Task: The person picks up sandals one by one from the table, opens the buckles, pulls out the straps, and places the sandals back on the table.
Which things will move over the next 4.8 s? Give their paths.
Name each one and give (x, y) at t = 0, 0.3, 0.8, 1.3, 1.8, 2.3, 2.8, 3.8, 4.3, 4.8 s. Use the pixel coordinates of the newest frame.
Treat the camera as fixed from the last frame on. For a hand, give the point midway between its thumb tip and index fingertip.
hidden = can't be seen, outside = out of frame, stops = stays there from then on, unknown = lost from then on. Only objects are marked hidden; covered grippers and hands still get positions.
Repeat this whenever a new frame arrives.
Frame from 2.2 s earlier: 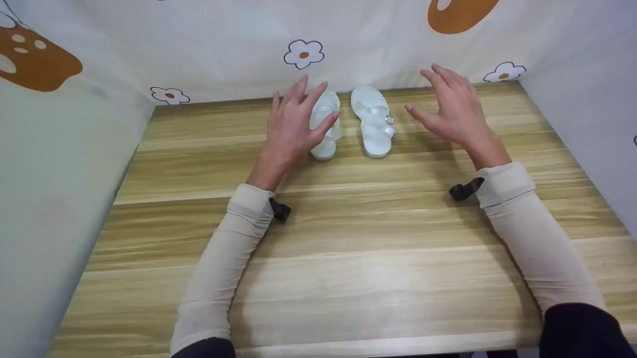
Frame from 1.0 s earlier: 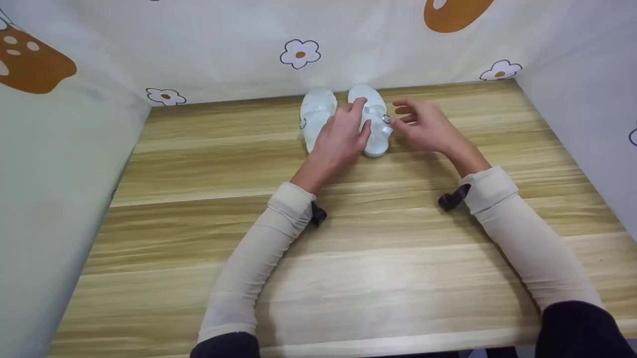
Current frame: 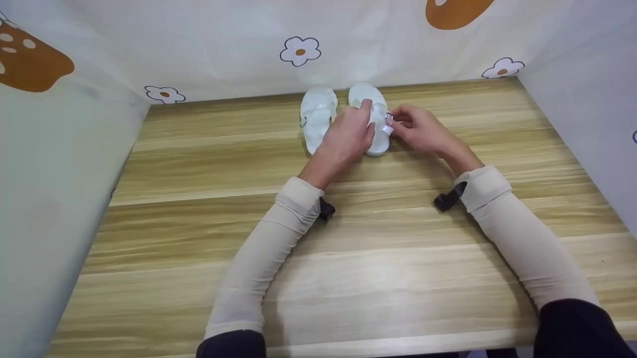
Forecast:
white buckle sandal: (372, 118) (372, 118) (372, 120) (371, 123) (371, 144) (370, 159) stops
left hand: (367, 119) (366, 120) (368, 120) (369, 127) (371, 150) (370, 165) (378, 156) (382, 167) stops
right hand: (382, 124) (383, 124) (383, 124) (385, 130) (387, 152) (387, 170) (384, 173) (392, 173) stops

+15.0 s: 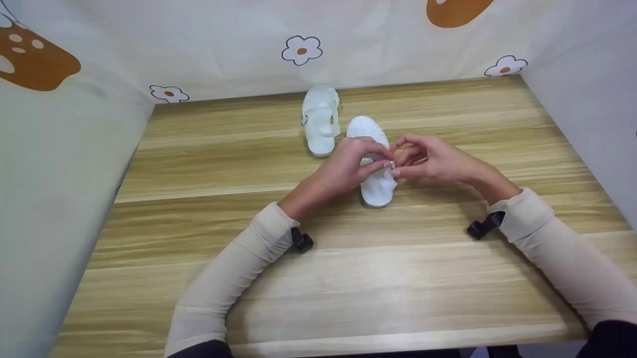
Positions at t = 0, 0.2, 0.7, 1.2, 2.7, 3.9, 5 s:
white buckle sandal: (372, 161) (372, 161) (372, 161) (372, 161) (373, 161) (378, 119) (376, 115)
left hand: (388, 165) (389, 166) (386, 162) (379, 151) (366, 160) (374, 120) (370, 109)
right hand: (388, 169) (387, 171) (389, 172) (390, 172) (384, 167) (388, 124) (393, 118)

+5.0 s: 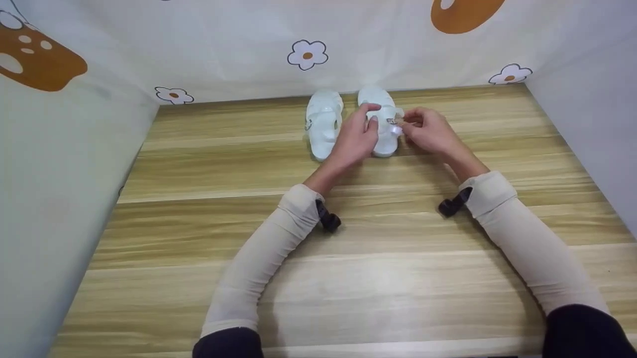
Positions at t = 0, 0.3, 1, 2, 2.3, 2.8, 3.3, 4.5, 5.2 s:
white buckle sandal: (324, 124) (324, 124) (324, 124) (324, 125) (324, 125) (332, 123) (341, 144) (348, 174) (348, 174)
left hand: (374, 115) (357, 105) (316, 102) (304, 122) (306, 122) (317, 126) (327, 148) (330, 179) (332, 185)
right hand: (397, 124) (405, 113) (352, 108) (323, 131) (325, 130) (338, 132) (348, 154) (356, 168) (340, 182)

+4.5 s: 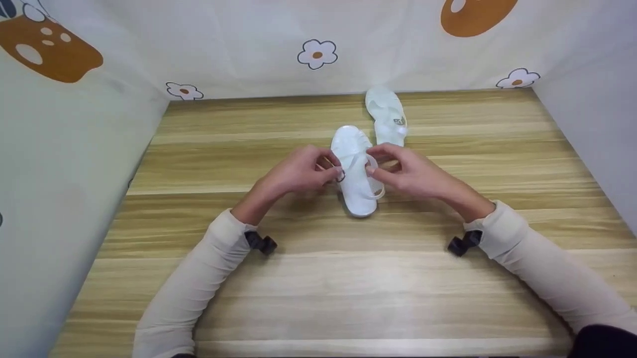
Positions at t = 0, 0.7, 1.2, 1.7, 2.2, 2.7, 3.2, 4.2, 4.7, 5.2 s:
right hand: (362, 166) (346, 180) (343, 180) (347, 182) (346, 183) (346, 183) (344, 182) (348, 181) stops

